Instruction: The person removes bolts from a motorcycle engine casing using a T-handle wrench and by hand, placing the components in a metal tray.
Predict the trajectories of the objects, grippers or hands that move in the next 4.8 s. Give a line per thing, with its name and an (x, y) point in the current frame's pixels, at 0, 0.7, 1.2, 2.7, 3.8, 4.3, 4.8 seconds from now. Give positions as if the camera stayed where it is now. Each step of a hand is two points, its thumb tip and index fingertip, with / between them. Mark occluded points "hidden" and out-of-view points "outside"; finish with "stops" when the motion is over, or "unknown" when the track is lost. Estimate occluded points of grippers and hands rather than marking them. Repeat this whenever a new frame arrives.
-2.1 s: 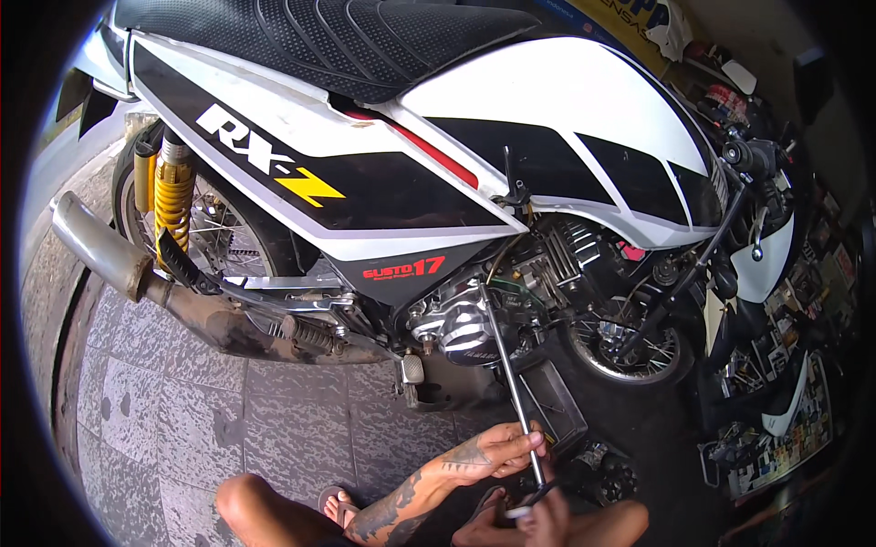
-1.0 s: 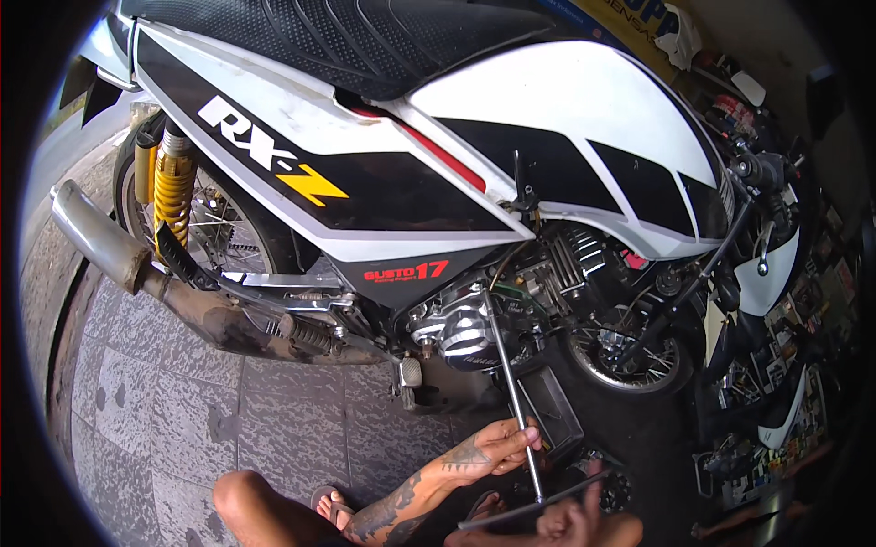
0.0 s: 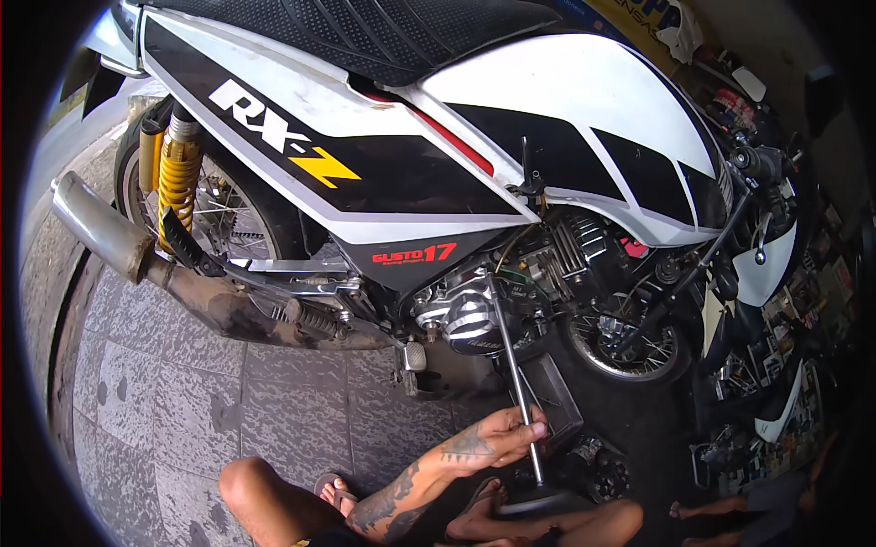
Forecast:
T-handle socket wrench: (520, 392) (503, 392) (472, 395) (495, 393) (454, 393) (462, 388) (458, 387)
left hand: (545, 424)/(546, 431) (530, 425)/(536, 433) (500, 427)/(500, 444) (519, 423)/(515, 438) (475, 408)/(473, 426) (478, 408)/(480, 427) (475, 414)/(465, 430)
right hand: (516, 524)/(524, 503) (584, 355)/(582, 341) (482, 284)/(493, 271) (604, 441)/(600, 435) (471, 466)/(463, 482) (474, 468)/(468, 482) (479, 468)/(464, 492)

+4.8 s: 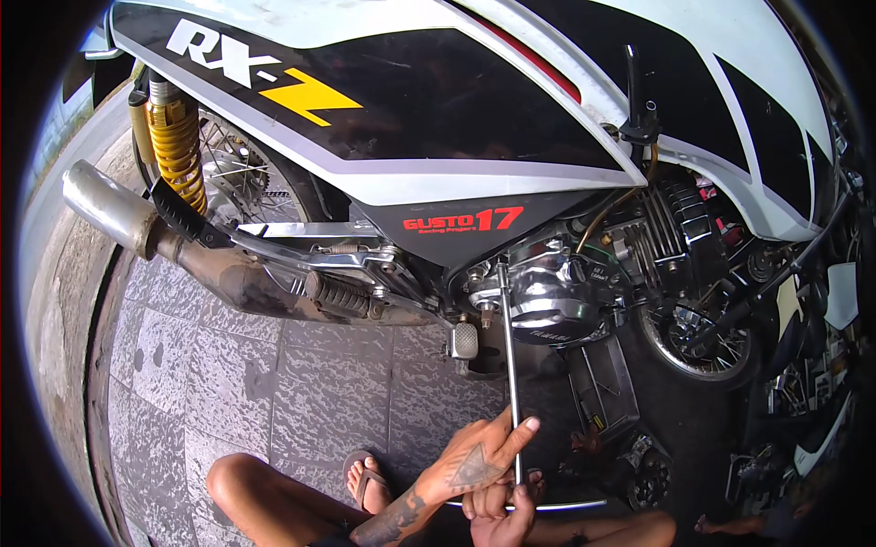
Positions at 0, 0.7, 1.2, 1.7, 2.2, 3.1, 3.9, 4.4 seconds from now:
T-handle socket wrench: (513, 387) (522, 398) (501, 401) (506, 390) (510, 392) (508, 394) (511, 388) (518, 398)
left hand: (528, 425)/(513, 438) (482, 426)/(482, 457) (512, 449)/(510, 470) (526, 443)/(520, 462) (523, 430)/(517, 450) (520, 411)/(518, 434) (530, 444)/(530, 449) (538, 442)/(535, 448)
right hand: (518, 488)/(495, 511) (520, 516)/(541, 477) outside/(526, 507) (498, 506)/(505, 478) (463, 520)/(467, 484) (550, 512)/(555, 476) (544, 498)/(549, 484) (520, 536)/(545, 504)

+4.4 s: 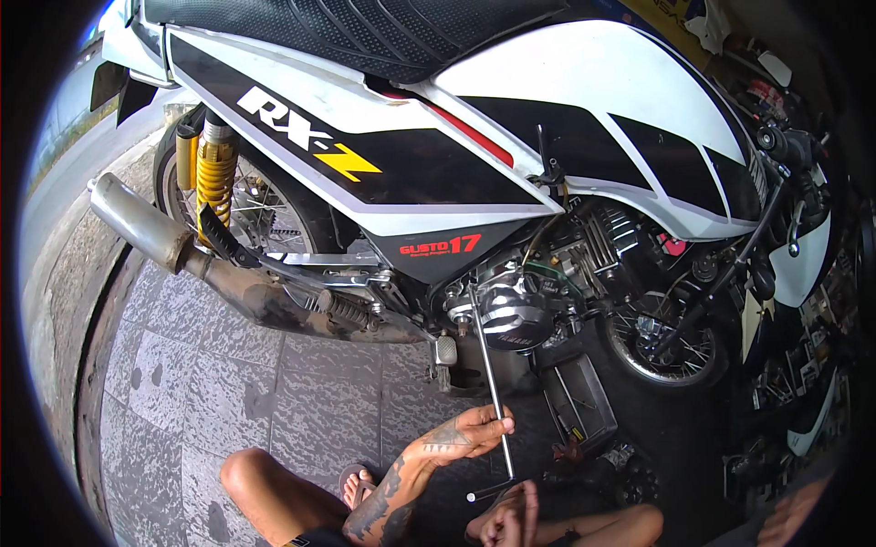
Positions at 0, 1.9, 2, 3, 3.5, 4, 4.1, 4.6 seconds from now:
T-handle socket wrench: (493, 387) (452, 405) (457, 409) (510, 451) (467, 452) (461, 436) (467, 435) (498, 441)
left hand: (512, 420)/(512, 428) (452, 434)/(447, 449) (454, 441)/(447, 454) (498, 480)/(480, 489) (460, 475)/(448, 479) (439, 460)/(433, 457) (447, 452)/(440, 452) (445, 321)/(463, 319)
right hand: (509, 511)/(528, 483) (553, 370)/(558, 368) (567, 377)/(571, 374) (625, 454)/(627, 452) (610, 371)/(607, 370) (508, 392)/(506, 388) (521, 388)/(519, 383) (555, 328)/(561, 321)

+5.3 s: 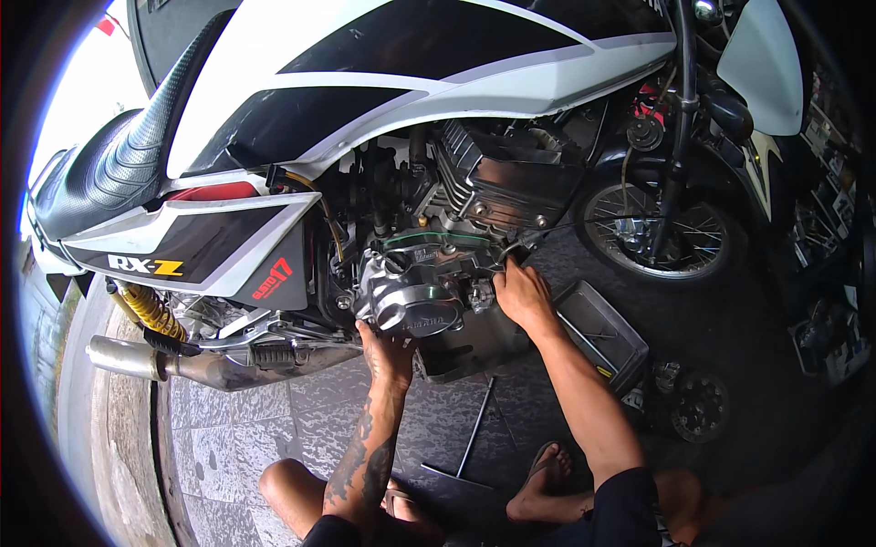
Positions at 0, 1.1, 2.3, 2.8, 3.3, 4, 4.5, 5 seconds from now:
left hand: (356, 320)/(385, 304) (358, 323)/(380, 309) (369, 318)/(380, 342) stops
right hand: (499, 272)/(506, 265) (498, 277)/(509, 265) (497, 270)/(506, 260) (496, 371)/(490, 377) (491, 273)/(507, 257) (498, 266)/(503, 245) (520, 242)/(497, 251) (522, 238)/(497, 252)

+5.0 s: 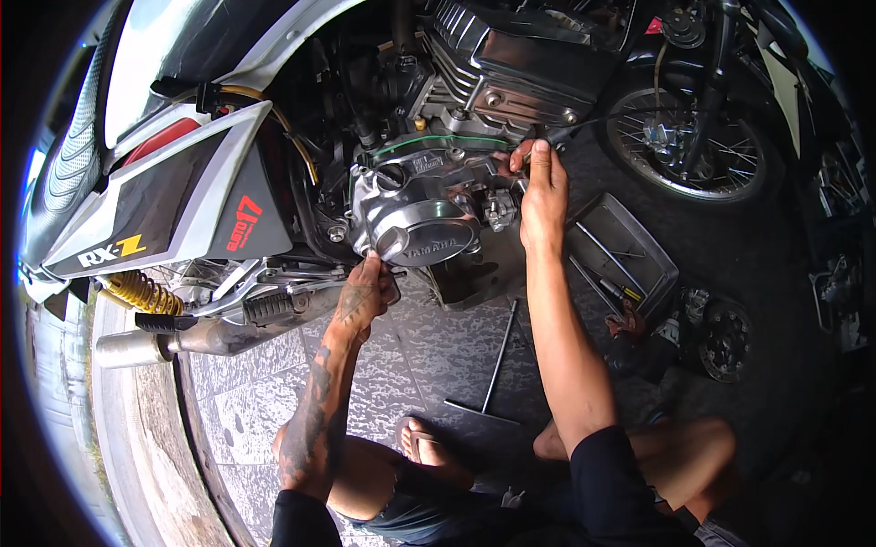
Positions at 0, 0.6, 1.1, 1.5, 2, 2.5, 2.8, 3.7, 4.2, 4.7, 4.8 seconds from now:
right hand: (546, 141)/(516, 157) (549, 259)/(553, 263) (480, 293)/(479, 291) (467, 288)/(480, 285) (470, 288)/(470, 283) (468, 288)/(471, 281) (468, 289)/(473, 283) (479, 289)/(482, 284) stops

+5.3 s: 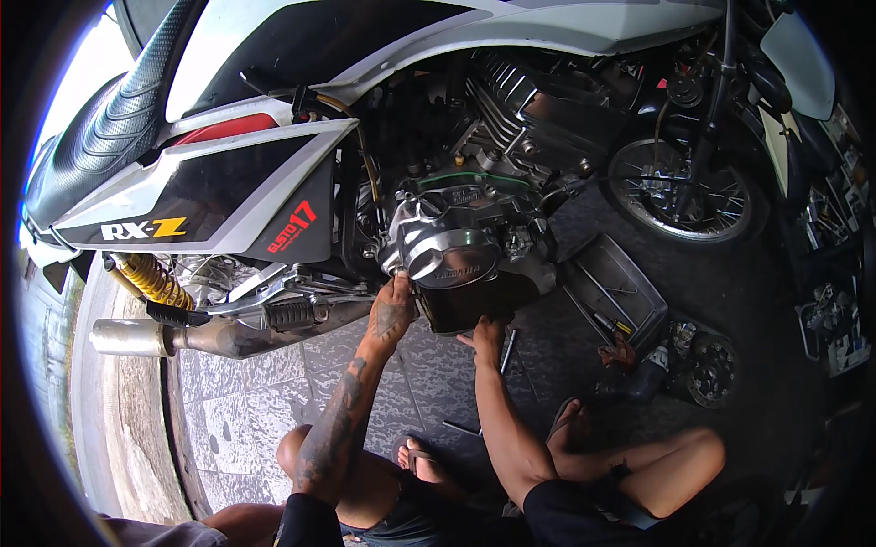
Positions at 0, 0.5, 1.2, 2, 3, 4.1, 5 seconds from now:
left hand: (402, 268)/(410, 290) (403, 268)/(414, 289) (401, 270)/(413, 290) (409, 287)/(409, 283) (405, 277)/(413, 288) (407, 274)/(411, 281) (406, 269)/(415, 292)

